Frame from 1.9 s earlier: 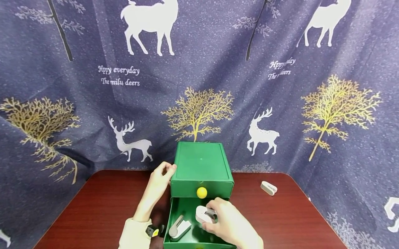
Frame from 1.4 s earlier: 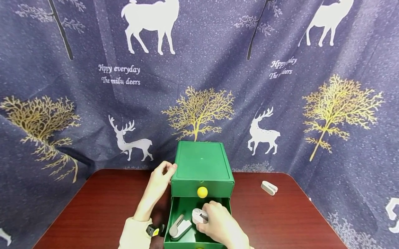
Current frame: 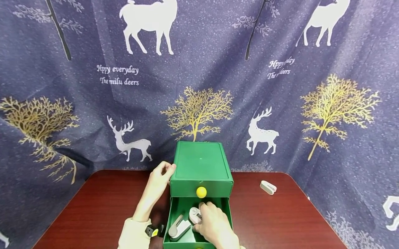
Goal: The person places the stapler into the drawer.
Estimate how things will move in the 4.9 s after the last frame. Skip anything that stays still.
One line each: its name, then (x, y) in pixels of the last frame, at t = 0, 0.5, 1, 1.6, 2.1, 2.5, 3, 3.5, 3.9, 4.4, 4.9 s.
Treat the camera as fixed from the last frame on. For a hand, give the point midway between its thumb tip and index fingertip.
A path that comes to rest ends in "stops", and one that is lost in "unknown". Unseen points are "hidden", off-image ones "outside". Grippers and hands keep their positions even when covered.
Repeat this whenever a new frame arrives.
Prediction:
right hand: (196, 222) (195, 219) (208, 212) (237, 205) (245, 195) (257, 188) (264, 180) (266, 175) (260, 178) (271, 186) (274, 189)

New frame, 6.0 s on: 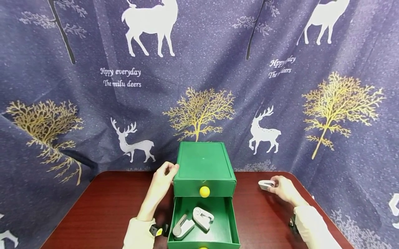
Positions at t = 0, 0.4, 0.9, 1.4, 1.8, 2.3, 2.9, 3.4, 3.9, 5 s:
small white stapler: (267, 185) (265, 182) (262, 181) (254, 184) (244, 194) (224, 212) (215, 227) (216, 229) stops
right hand: (269, 187) (268, 184) (267, 182) (258, 186) (248, 196) (229, 214) (219, 229) (221, 230) stops

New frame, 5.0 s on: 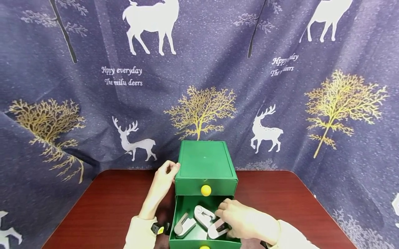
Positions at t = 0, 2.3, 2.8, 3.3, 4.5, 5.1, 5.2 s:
small white stapler: (204, 216) (204, 216) (204, 216) (203, 212) (204, 199) hidden hidden
small white stapler: (218, 229) (218, 230) (218, 230) (217, 223) (215, 201) hidden hidden
green drawer with yellow knob: (205, 230) (205, 230) (205, 227) (205, 224) (204, 209) (204, 206) (205, 205)

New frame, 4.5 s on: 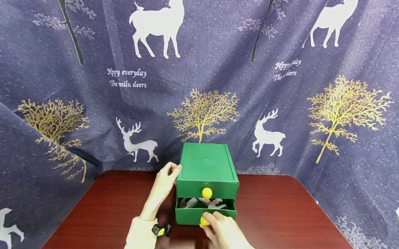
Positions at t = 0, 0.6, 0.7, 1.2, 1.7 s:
right hand: (202, 225) (202, 217) (202, 216) (202, 212) unknown

